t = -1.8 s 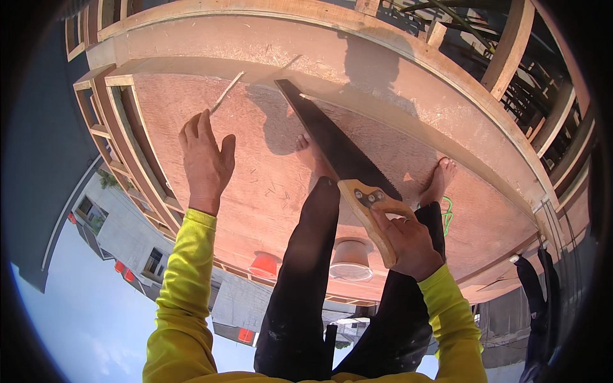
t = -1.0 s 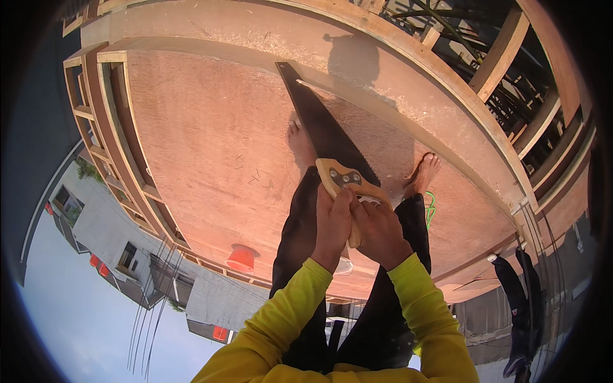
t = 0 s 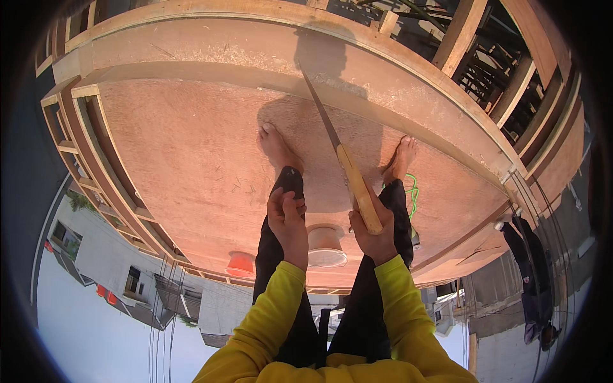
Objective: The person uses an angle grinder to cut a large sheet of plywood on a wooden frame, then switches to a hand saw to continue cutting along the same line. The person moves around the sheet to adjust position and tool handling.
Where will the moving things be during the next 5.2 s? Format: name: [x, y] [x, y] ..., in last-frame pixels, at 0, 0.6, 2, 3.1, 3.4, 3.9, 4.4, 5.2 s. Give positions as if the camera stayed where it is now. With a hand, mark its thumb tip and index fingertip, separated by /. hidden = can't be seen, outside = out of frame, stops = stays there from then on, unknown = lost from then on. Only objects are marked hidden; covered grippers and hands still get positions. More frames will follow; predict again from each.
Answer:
hand saw with wooden handle: [339, 148] [336, 133] [393, 184] [413, 188] [413, 192] [434, 212] [343, 163] [335, 132]
left hand: [287, 195]/[283, 188] [289, 189]/[279, 180] [312, 182]/[302, 171] [321, 191]/[307, 178] [312, 184]/[296, 173] [250, 229]/[231, 222] [318, 163]/[299, 159] [328, 120]/[286, 131]
right hand: [354, 213]/[363, 179] [352, 208]/[359, 176] [398, 241]/[410, 212] [417, 247]/[425, 221] [411, 241]/[420, 217] [444, 279]/[455, 252] [390, 210]/[381, 184] [384, 162]/[371, 144]

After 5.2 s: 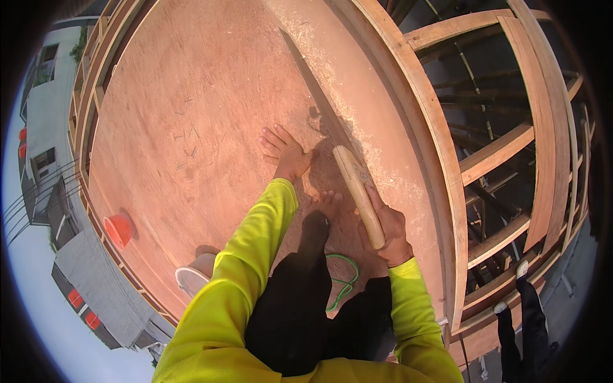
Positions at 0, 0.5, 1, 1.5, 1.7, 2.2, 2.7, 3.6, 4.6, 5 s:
hand saw with wooden handle: [337, 139] [326, 120] [326, 129] [319, 109] [324, 117] [343, 82] [323, 98] [342, 127] [351, 150] [360, 152]
left hand: [318, 150]/[272, 129] [311, 153]/[269, 129] [306, 152]/[263, 125] [302, 156]/[265, 123] [296, 162]/[273, 126] [298, 164]/[275, 127] [301, 165]/[277, 129] [296, 167]/[275, 129] [296, 156]/[275, 119] [292, 168]/[271, 130]
right hand: [361, 213]/[367, 177] [333, 199]/[345, 156] [336, 204]/[347, 163] [329, 190]/[336, 144] [328, 187]/[342, 140] [365, 146]/[364, 122] [351, 187]/[354, 135] [342, 202]/[359, 153] [366, 215]/[377, 171] [365, 215]/[378, 171]

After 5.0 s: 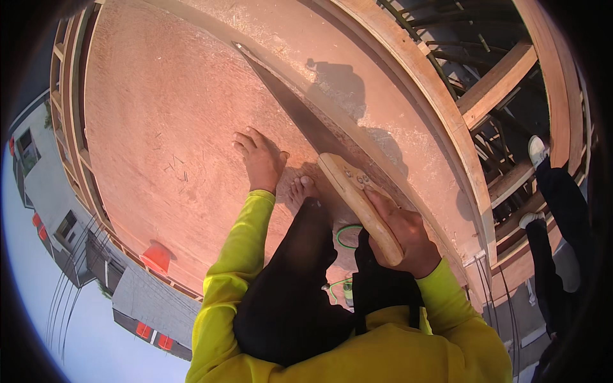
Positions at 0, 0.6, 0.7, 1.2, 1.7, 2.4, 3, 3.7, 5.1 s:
hand saw with wooden handle: [326, 146] [299, 125] [338, 162] [311, 117] [329, 157] [331, 155] [331, 133] [341, 148] [385, 212]
left hand: [283, 160]/[247, 134] [281, 164]/[248, 138] [280, 154]/[245, 129] [284, 159]/[247, 132] [279, 158]/[245, 133] [279, 159]/[242, 135] [282, 162]/[246, 137] [283, 163]/[249, 139] [294, 167]/[255, 138]
right hand: [351, 212]/[351, 164] [336, 201]/[337, 154] [360, 228]/[365, 183] [348, 196]/[344, 152] [366, 235]/[369, 191] [364, 228]/[366, 188] [372, 227]/[368, 187] [380, 227]/[380, 183] [399, 270]/[409, 240]

